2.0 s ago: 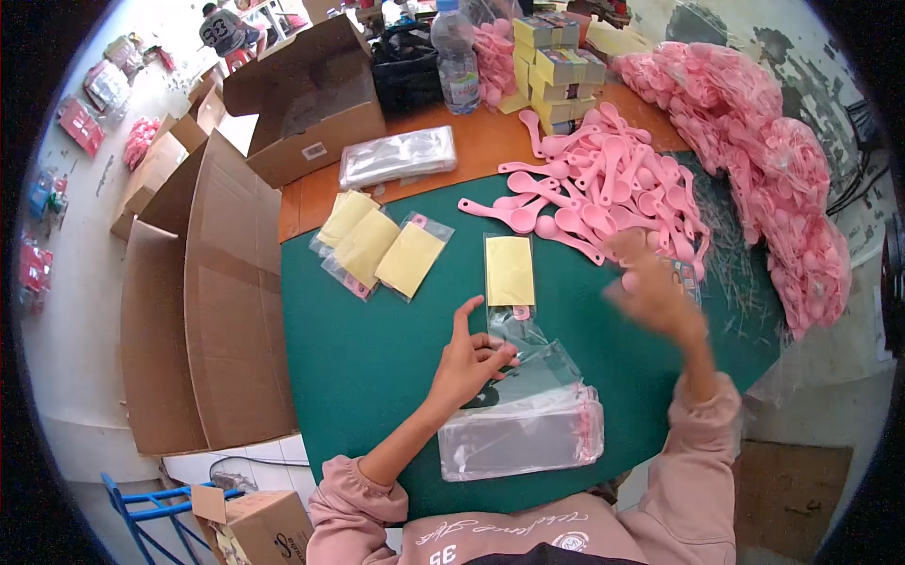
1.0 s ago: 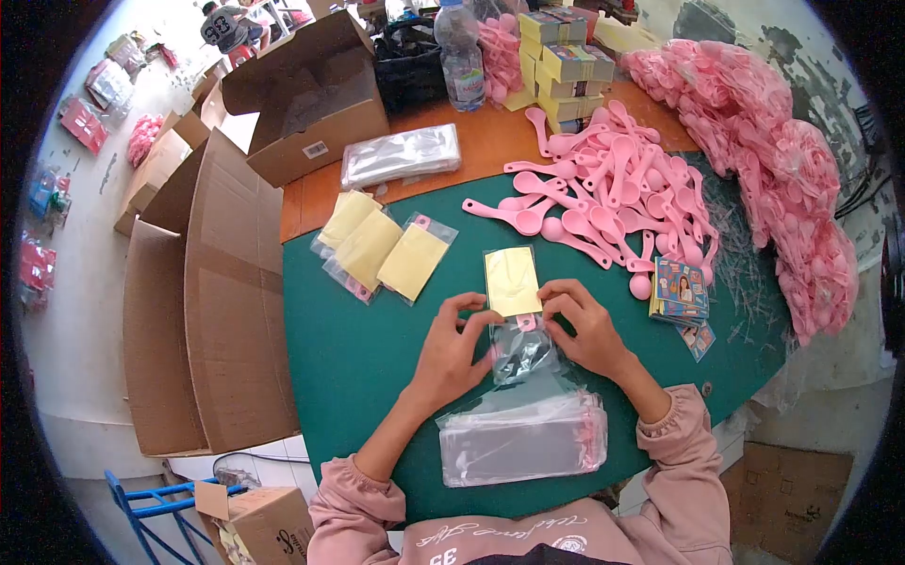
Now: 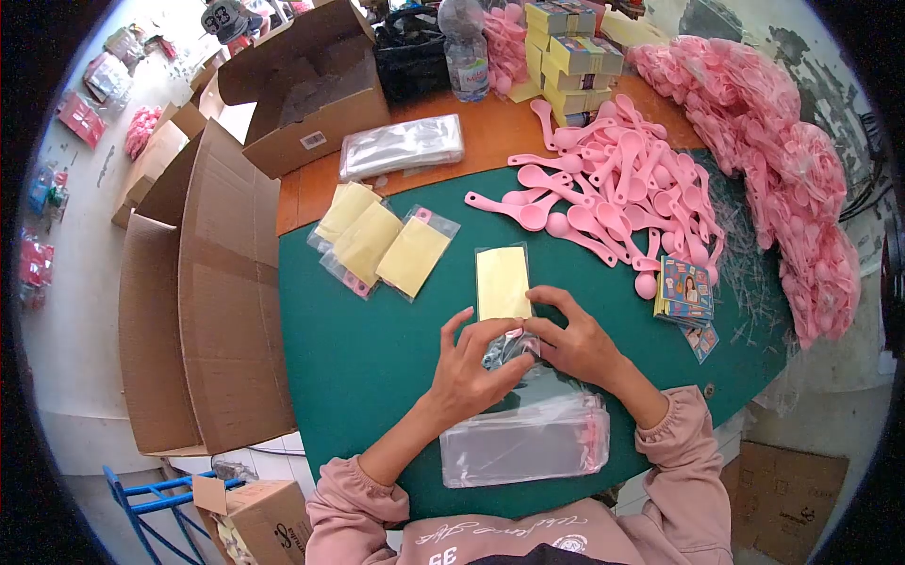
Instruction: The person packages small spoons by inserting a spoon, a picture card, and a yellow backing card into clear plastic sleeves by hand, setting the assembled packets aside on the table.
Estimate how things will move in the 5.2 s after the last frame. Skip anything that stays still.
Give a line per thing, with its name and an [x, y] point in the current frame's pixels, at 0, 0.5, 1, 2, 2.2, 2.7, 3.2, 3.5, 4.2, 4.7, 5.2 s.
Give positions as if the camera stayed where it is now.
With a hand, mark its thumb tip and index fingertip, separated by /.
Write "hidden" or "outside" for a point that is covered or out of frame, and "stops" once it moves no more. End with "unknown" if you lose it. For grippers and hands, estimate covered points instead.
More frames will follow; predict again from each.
clear packet with yellow card and pink spoon: [503, 290] [513, 288] [511, 290] [411, 244] stops
pink plastic spoon: [509, 209] [509, 209] [509, 209] [528, 229] [580, 219] [589, 304] [559, 333] [554, 328] [510, 362] [510, 371] [520, 389]
clear plastic sleeve: [544, 388] [544, 388] [544, 388] [553, 375] [548, 383] [536, 371] [533, 358] [530, 350] [535, 327] [532, 351] [543, 373]
picture card with yellow back: hidden hidden hidden hidden hidden hidden hidden [687, 289] [690, 291] [606, 317] [565, 356]
left hand: [519, 370]/[522, 362] [505, 352]/[499, 338] [505, 339]/[490, 330] [545, 378]/[535, 345] [542, 377]/[539, 351] [537, 345]/[532, 329] [537, 327]/[542, 312] [539, 327]/[552, 341] [532, 302]/[550, 310] [545, 317]/[559, 329] [555, 350]/[560, 308]
right hand: [533, 341]/[528, 325] [549, 334]/[550, 324] [546, 315]/[551, 310] [535, 228]/[534, 220] [574, 225]/[579, 214] [597, 293]/[610, 253] [579, 303]/[576, 286] [595, 291]/[597, 283] [707, 284]/[720, 280] [633, 304]/[635, 296] [579, 363]/[569, 340]

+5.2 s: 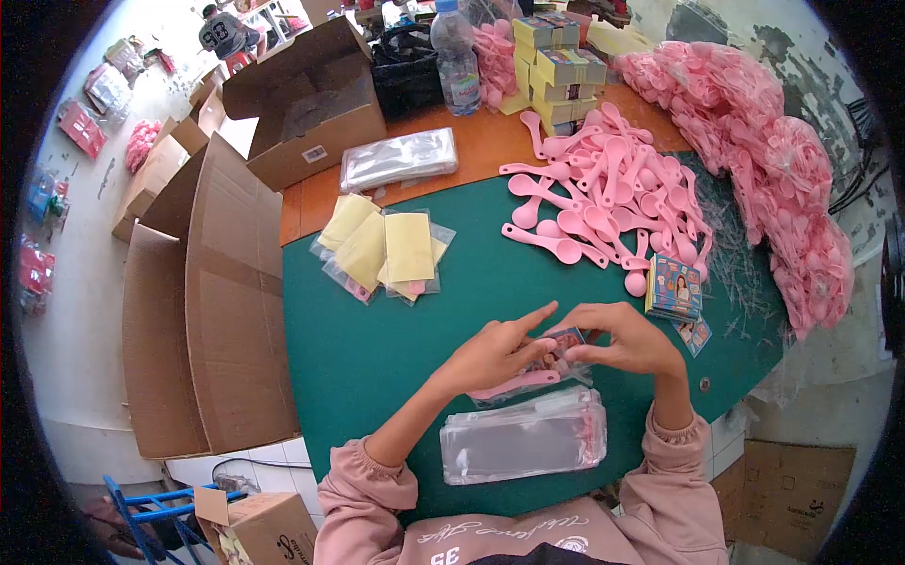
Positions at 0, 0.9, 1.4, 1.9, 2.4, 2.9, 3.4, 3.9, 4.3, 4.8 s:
pink plastic spoon: [516, 383] [553, 318] [549, 322] [546, 327] [538, 331] [544, 331] [546, 320] [548, 338] [545, 340] [539, 330]
clear plastic sleeve: [537, 367] [562, 311] [526, 299] [525, 299] [521, 303] [528, 302] [530, 292] [528, 306] [526, 310] [516, 302]
picture card with yellow back: [557, 349] [559, 302] [524, 286] [523, 287] [521, 290] [527, 290] [529, 280] [525, 295] [525, 299] [515, 296]
left hand: [548, 345]/[552, 306] [517, 332]/[506, 272] [504, 361]/[488, 316] [501, 351]/[493, 320] [512, 352]/[490, 315] [514, 348]/[522, 341] [505, 349]/[501, 320] [502, 370]/[496, 344] [511, 365]/[507, 340] [507, 343]/[496, 337]
right hand: [571, 356]/[561, 334] [579, 318]/[582, 303] [539, 383]/[536, 361] [530, 373]/[530, 363] [542, 397]/[549, 385] [635, 319]/[636, 272] [553, 335]/[557, 325] [554, 347]/[564, 340] [554, 350]/[557, 340] [545, 325]/[556, 327]

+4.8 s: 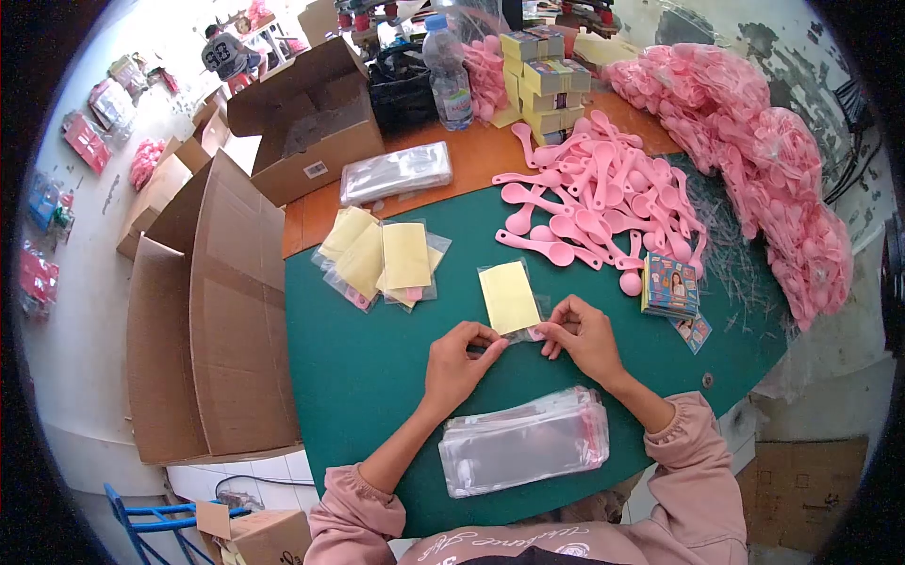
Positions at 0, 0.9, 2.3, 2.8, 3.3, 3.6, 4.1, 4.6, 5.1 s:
clear plastic sleeve: [511, 302] [512, 301] [368, 253] stops
picture card with yellow back: [509, 297] [510, 296] [368, 248] stops
pink plastic spoon: [536, 246] [536, 246] [573, 290] [561, 300] [564, 307] [546, 316] [508, 334] [506, 355] [452, 365]
clear plastic sleeve: hidden hidden [506, 348] [510, 356] [517, 353] [518, 344] [515, 328] [521, 326] [486, 344]
left hand: [504, 344]/[493, 339] [498, 346]/[494, 315] [514, 322]/[509, 311] [527, 323]/[527, 297] [533, 324]/[538, 298] [529, 312]/[540, 310] [515, 290]/[533, 304] [507, 286]/[527, 306] [486, 307]/[488, 338]
right hand: [540, 325]/[551, 327] [537, 328]/[536, 304] [602, 258]/[600, 254] [593, 268]/[596, 262] [583, 272]/[587, 263] [569, 283]/[578, 276] [568, 336]/[543, 300] [626, 283]/[620, 267] [701, 273]/[712, 264]

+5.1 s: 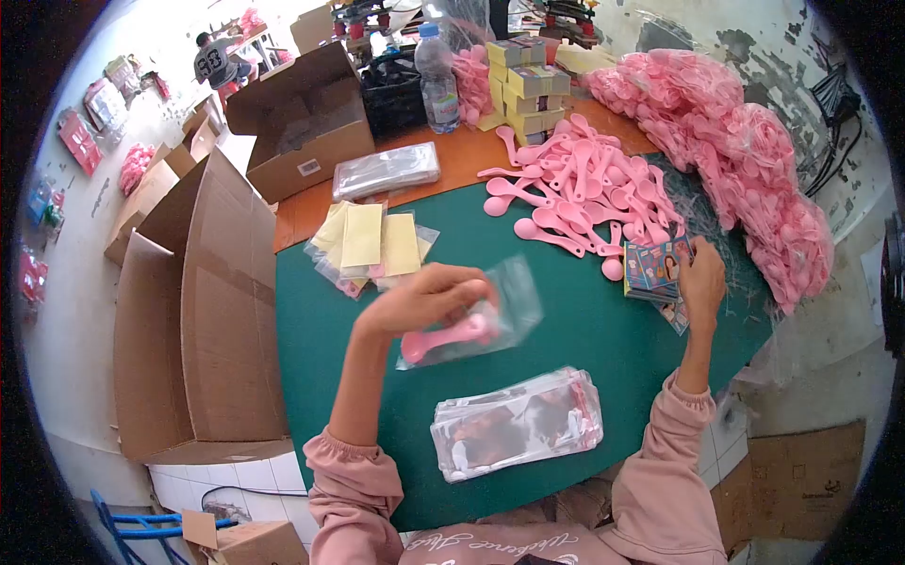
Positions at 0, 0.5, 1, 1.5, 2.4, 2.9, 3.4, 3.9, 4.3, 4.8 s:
pink plastic spoon: [445, 336] [477, 334] [479, 341] [476, 343] [529, 307] [517, 299] [506, 292] [497, 296] [499, 289] [509, 282]
clear plastic sleeve: [478, 314] [491, 318] [496, 325] [502, 323] [539, 295] [484, 269] [484, 271] [485, 272] [484, 266] [490, 265]
picture card with yellow back: [658, 266] [561, 265] [556, 282] [548, 302] [533, 289] [480, 257] [480, 259] [482, 260] [480, 253] [488, 252]
left hand: [478, 277]/[480, 310] [506, 281]/[512, 299] [509, 285]/[516, 303] [516, 296]/[515, 305] [493, 297]/[497, 273] [476, 313]/[462, 285] [484, 321]/[468, 291] [484, 320]/[462, 281] [482, 311]/[494, 305] [480, 308]/[476, 290]
right hand: [680, 255]/[691, 246] [586, 262]/[590, 252] [585, 269]/[590, 264] [571, 286]/[579, 281] [555, 293]/[563, 293] [507, 335]/[501, 310] [504, 341]/[504, 329] [526, 347]/[527, 337] [598, 249]/[594, 217] [520, 297]/[525, 287]

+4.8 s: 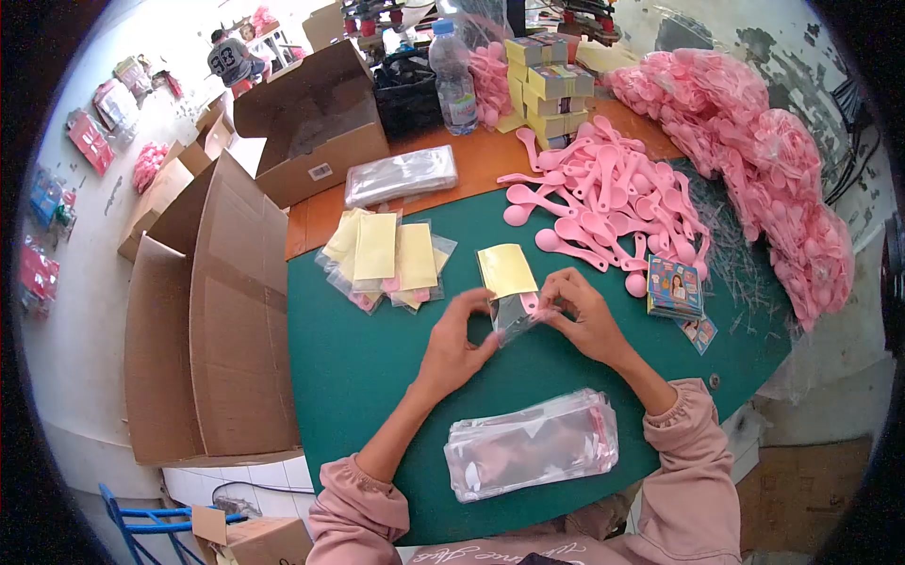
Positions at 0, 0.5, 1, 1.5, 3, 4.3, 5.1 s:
clear plastic sleeve: [509, 282] [505, 283] [505, 285] [503, 285] [430, 262] stops
picture card with yellow back: [508, 270] [504, 276] [503, 278] [502, 278] [428, 266] stops
pink plastic spoon: [571, 250] [571, 250] [571, 250] [571, 250] [575, 272] [553, 300] [498, 346]
clear plastic sleeve: hidden hidden hidden hidden [548, 436] [521, 334] [528, 321]
left hand: [498, 327]/[494, 308] [506, 334]/[497, 322] [498, 326]/[487, 326] [495, 319]/[476, 310] [574, 424]/[571, 403] [536, 303]/[546, 323] [531, 291]/[547, 308]
right hand: [540, 316]/[545, 306] [536, 311]/[538, 314] [537, 305]/[544, 304] [534, 307]/[544, 302] [601, 264]/[599, 255] [603, 265]/[591, 267] [699, 278]/[710, 270]

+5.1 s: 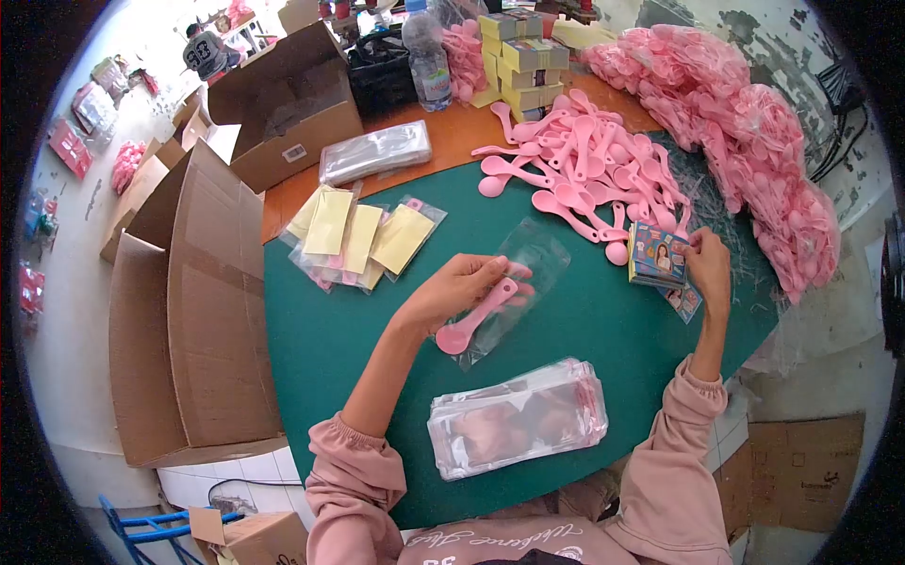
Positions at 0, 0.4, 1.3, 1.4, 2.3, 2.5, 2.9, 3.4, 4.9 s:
pink plastic spoon: [477, 316] [478, 322] [486, 341] [484, 339] [498, 307] [505, 316] [517, 289] [517, 299] hidden
clear plastic sleeve: [506, 290] [509, 297] [511, 326] [511, 323] [515, 299] [516, 310] [523, 284] [500, 273] [498, 261]
picture card with yellow back: [659, 254] [582, 242] [519, 323] [519, 320] [509, 294] [509, 302] [518, 279] [498, 258] [497, 251]
left hand: [507, 258]/[525, 276] [514, 266]/[532, 281] [529, 295]/[538, 285] [526, 295]/[533, 290] [480, 306]/[492, 287] [480, 313]/[498, 284] [484, 294]/[486, 250] [492, 282]/[491, 264] [486, 300]/[502, 320]
right hand: [682, 246]/[692, 238] [621, 229]/[616, 217] [568, 280]/[561, 277] [568, 283]/[560, 281] [551, 299]/[550, 295] [549, 302]/[550, 302] [556, 282]/[552, 275] [514, 260]/[518, 234] [498, 330]/[504, 321]

